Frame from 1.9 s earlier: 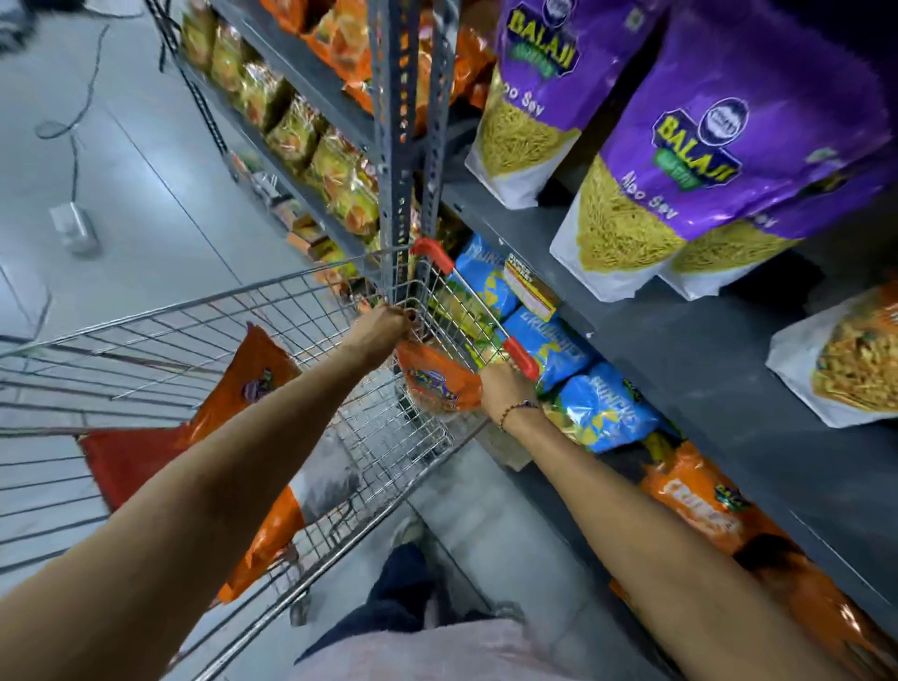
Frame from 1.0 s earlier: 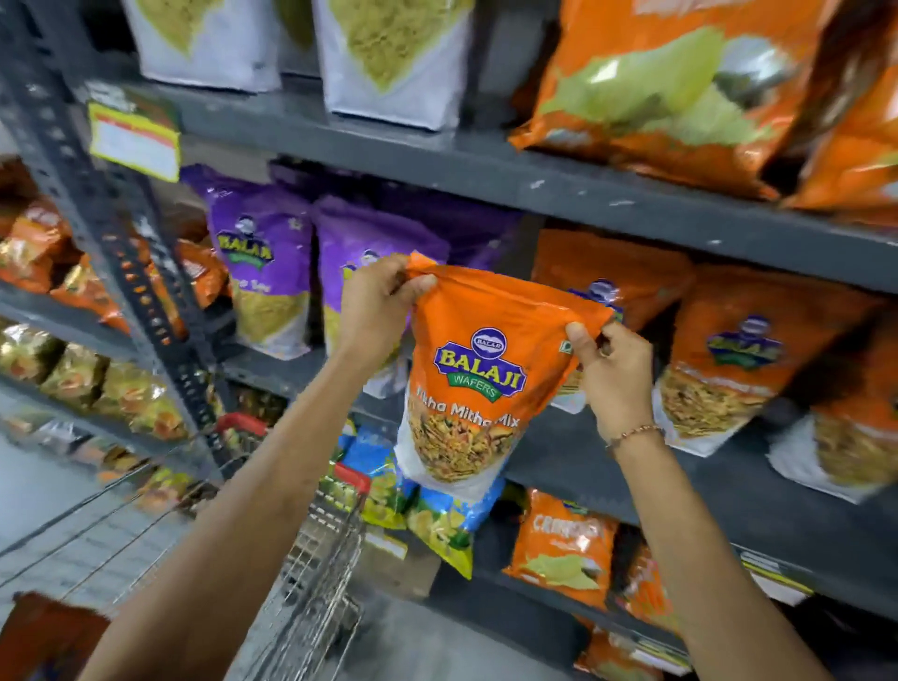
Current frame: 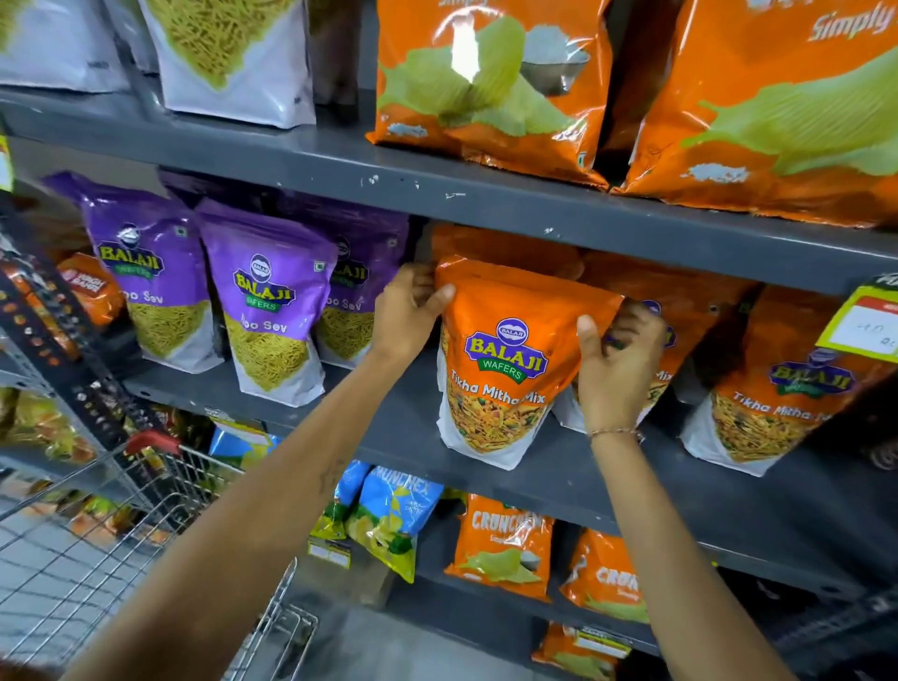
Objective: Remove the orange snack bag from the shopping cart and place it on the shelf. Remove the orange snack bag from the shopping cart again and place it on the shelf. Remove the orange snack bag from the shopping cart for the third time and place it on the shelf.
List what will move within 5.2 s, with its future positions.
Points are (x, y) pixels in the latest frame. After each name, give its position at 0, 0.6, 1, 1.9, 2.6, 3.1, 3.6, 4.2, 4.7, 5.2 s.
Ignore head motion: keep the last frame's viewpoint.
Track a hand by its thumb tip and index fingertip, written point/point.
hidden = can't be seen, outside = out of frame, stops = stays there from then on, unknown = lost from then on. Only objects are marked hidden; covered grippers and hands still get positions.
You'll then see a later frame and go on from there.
orange Balaji Tikha Mitha Mix bag: outside outside outside outside (333, 476) (712, 461) (728, 413) (729, 411) hidden hidden
left hand: (453, 286)/(435, 274) (53, 618)/(53, 624) outside outside (239, 380)/(237, 388) (621, 351)/(611, 364) (660, 324)/(646, 324) (478, 439)/(472, 444) outside outside
right hand: (587, 314)/(612, 313) (182, 566)/(182, 564) outside (30, 556)/(4, 566) (422, 412)/(437, 405) (800, 384)/(815, 376) (806, 356)/(826, 354) (550, 469)/(543, 462) (85, 670)/(77, 676) outside

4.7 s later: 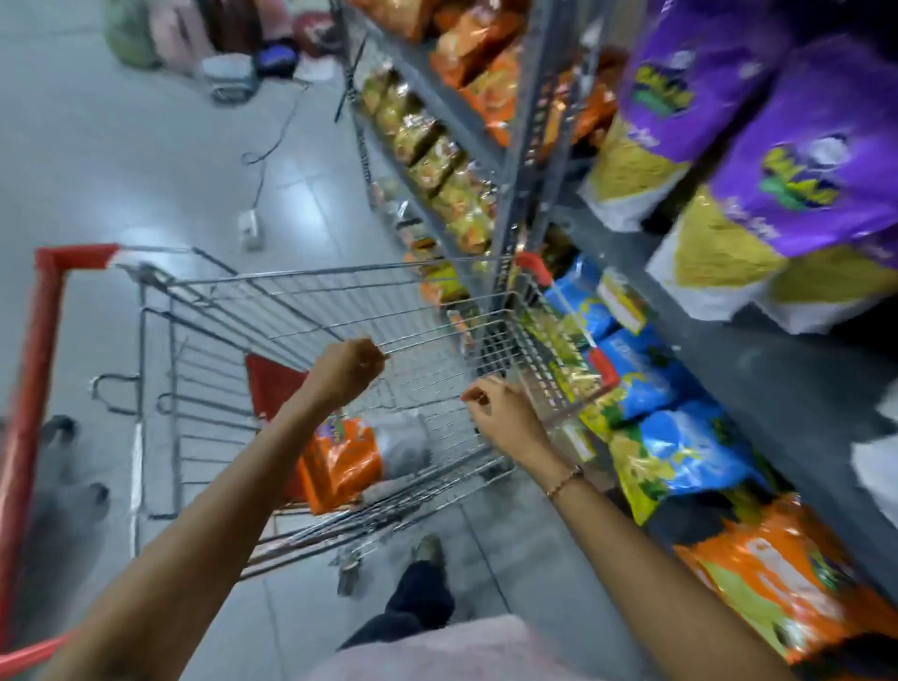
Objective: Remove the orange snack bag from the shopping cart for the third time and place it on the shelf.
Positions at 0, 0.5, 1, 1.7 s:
orange Balaji Tikha Mitha Mix bag: (359, 456) (348, 440) (357, 434) (388, 397)
left hand: (378, 367)/(378, 365) (307, 419)/(307, 407) (313, 397)/(310, 402) (368, 366)/(370, 357)
right hand: (471, 401)/(464, 400) (306, 482)/(327, 467) (321, 481)/(329, 487) (380, 419)/(406, 425)

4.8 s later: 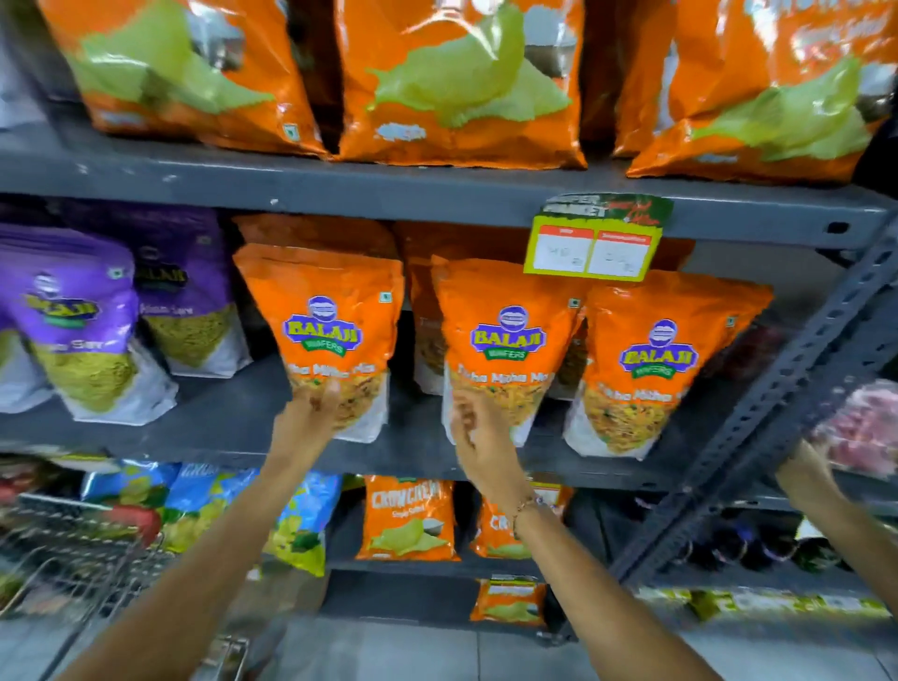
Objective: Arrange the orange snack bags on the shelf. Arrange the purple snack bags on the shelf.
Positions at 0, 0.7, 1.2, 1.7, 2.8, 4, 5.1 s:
orange Balaji Tikha Mitha Mix bag: (326, 337) (306, 339) (292, 331) stops
orange Balaji Tikha Mitha Mix bag: (505, 344) (505, 344) (505, 344) (499, 344) (455, 343) stops
orange Balaji Tikha Mitha Mix bag: (651, 362) (651, 362) (651, 362) (651, 362) (648, 362) (610, 349) (486, 415)
left hand: (335, 388)/(331, 407) (311, 422)/(290, 381) (302, 436)/(268, 419) (473, 429)/(449, 391) (548, 450)/(534, 435) (576, 428)/(541, 390) (87, 417)/(52, 400)
right hand: (454, 409)/(457, 393) (308, 421)/(342, 367) (376, 436)/(391, 425) (508, 436)/(524, 401) (608, 450)/(626, 467) (601, 439)/(632, 409) (159, 397)/(183, 374)

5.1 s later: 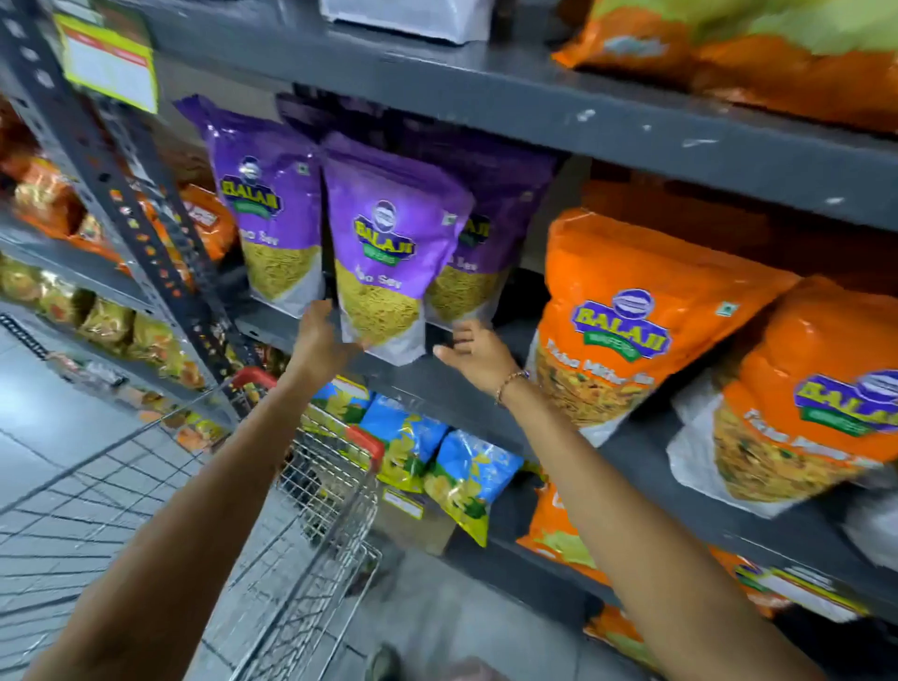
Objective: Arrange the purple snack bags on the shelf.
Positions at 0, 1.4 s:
purple Balaji Aloo Sev bag: (384, 250) (454, 271)
left hand: (364, 348)/(337, 321) (296, 307)/(246, 282)
right hand: (434, 352)/(451, 331) (315, 320)/(330, 297)

